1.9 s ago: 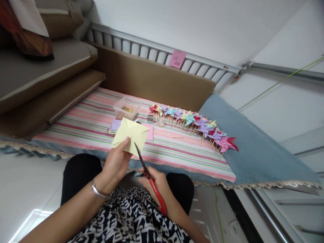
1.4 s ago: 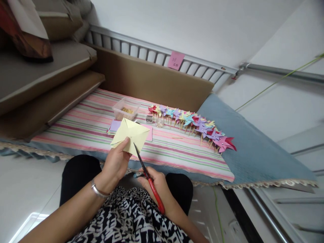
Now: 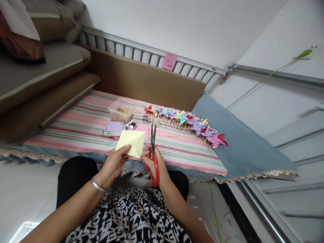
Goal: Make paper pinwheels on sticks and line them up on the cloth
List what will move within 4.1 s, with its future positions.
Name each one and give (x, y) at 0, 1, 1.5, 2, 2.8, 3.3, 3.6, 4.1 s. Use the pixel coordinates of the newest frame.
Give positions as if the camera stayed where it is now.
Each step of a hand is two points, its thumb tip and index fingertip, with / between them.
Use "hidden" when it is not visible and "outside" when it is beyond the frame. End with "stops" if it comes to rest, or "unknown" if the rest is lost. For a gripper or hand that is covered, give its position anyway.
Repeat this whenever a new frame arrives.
pale yellow paper square: (131, 144) (130, 140) (129, 141) (129, 141) (122, 138) (134, 154) (135, 146) (129, 143)
red-handled scissors: (152, 155) (149, 178) (148, 177) (148, 177) (153, 159) (155, 148) (156, 147) (151, 154)
left hand: (133, 146)/(132, 142) (130, 144)/(130, 138) (130, 144)/(130, 140) (129, 144)/(130, 139) (123, 141)/(124, 137) (132, 155)/(135, 151) (124, 141)/(132, 140) (131, 146)/(131, 142)
right hand: (143, 156)/(145, 147) (139, 178)/(138, 175) stops

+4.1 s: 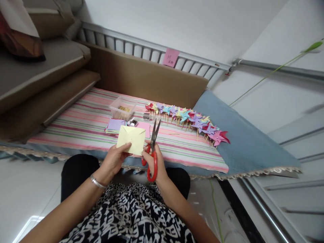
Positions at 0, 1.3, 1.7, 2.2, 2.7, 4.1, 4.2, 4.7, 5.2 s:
pale yellow paper square: (131, 140) (128, 138) (128, 137) (124, 135) (138, 153) (129, 145) stops
red-handled scissors: (152, 151) (151, 176) (151, 175) (150, 178) (163, 153) (157, 179) stops
left hand: (133, 144)/(133, 139) (130, 141)/(130, 135) (129, 140)/(130, 134) (126, 139)/(126, 134) (135, 155)/(137, 152) (133, 146)/(133, 140) (134, 147)/(134, 141) (134, 148)/(134, 142) (135, 148)/(135, 143)
right hand: (143, 152)/(146, 143) (140, 177)/(139, 174) (141, 176)/(140, 175) (146, 182)/(142, 175) (155, 155)/(155, 147) (147, 183)/(147, 179) stops

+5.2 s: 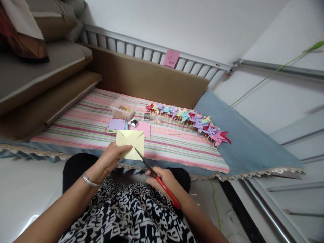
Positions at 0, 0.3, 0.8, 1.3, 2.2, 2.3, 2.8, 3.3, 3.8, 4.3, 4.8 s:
pale yellow paper square: (130, 144) (130, 144) (124, 141) (139, 160) (132, 146) (130, 146) (130, 147) (131, 148) stops
red-handled scissors: (156, 177) (156, 177) (160, 183) (158, 149) (156, 155) (158, 164) (159, 181) stops
left hand: (134, 147)/(135, 142) (134, 147)/(135, 142) (128, 143)/(128, 138) (139, 162)/(142, 158) (135, 146)/(134, 141) (134, 146)/(132, 141) (133, 148)/(133, 142) (134, 149)/(134, 143) stops
right hand: (147, 181)/(146, 177) (147, 181)/(147, 177) (161, 187)/(155, 186) (150, 155)/(149, 144) (148, 156)/(149, 148) (148, 164)/(148, 154) (150, 186)/(148, 180) (149, 185)/(148, 181) (150, 185)/(149, 181) stops

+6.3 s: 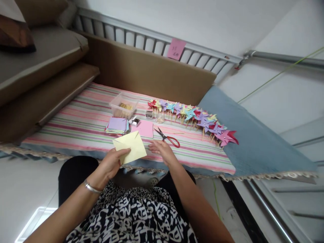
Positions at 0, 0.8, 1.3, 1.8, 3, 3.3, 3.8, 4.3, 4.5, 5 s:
pale yellow paper square: (130, 147) (140, 158) (149, 144) (136, 152) (136, 152) (135, 152) (139, 158) (140, 158) (139, 158) (136, 158)
left hand: (132, 149)/(132, 143) (137, 161)/(138, 165) (137, 159)/(138, 152) (134, 152)/(136, 147) (135, 153)/(137, 150) (140, 157)/(137, 148) (140, 159)/(139, 148) (142, 159)/(142, 153) (140, 158)/(140, 153) (138, 158)/(138, 153)
right hand: (154, 141)/(150, 141) (140, 160)/(138, 151) (155, 146)/(152, 148) (145, 167)/(138, 165) (140, 156)/(141, 157) (139, 155)/(139, 157) (144, 155)/(145, 143) (142, 158)/(142, 146) (145, 155)/(146, 145) (154, 170)/(145, 167)

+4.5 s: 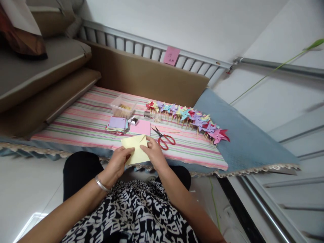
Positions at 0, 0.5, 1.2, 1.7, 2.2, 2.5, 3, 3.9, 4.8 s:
pale yellow paper square: (136, 149) (133, 149) (134, 149) (137, 150) (136, 151) (136, 151) (139, 161) (141, 149) (134, 147)
left hand: (137, 148)/(137, 145) (134, 148)/(135, 146) (135, 150)/(134, 148) (138, 153)/(138, 150) (138, 154)/(139, 152) (139, 155)/(139, 152) (138, 162)/(140, 160) (142, 150)/(142, 148) (135, 147)/(135, 145)
right hand: (141, 146)/(142, 138) (148, 159)/(140, 156) (141, 160)/(139, 160) (142, 154)/(139, 154) (140, 154)/(139, 154) (140, 154)/(139, 153) (142, 160)/(138, 143) (142, 147)/(144, 138) (149, 159)/(142, 152)

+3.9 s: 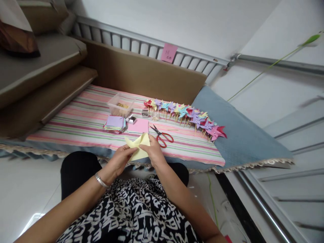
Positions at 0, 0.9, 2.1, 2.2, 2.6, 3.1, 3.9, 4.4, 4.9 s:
pale yellow paper square: (138, 147) (131, 145) (135, 148) (135, 148) (133, 149) (138, 159) (138, 150) (132, 147) (132, 147)
left hand: (139, 148)/(140, 146) (132, 145)/(132, 144) (137, 149)/(136, 148) (137, 149)/(136, 148) (136, 150)/(135, 148) (138, 159)/(139, 158) (140, 149)/(140, 147) (133, 147)/(133, 146) (133, 148)/(134, 146)
right hand: (140, 145)/(141, 136) (147, 157)/(139, 150) (138, 149)/(138, 150) (138, 149)/(138, 150) (138, 150)/(138, 148) (141, 158)/(135, 144) (139, 148)/(141, 140) (146, 154)/(142, 146) (144, 155)/(139, 153)

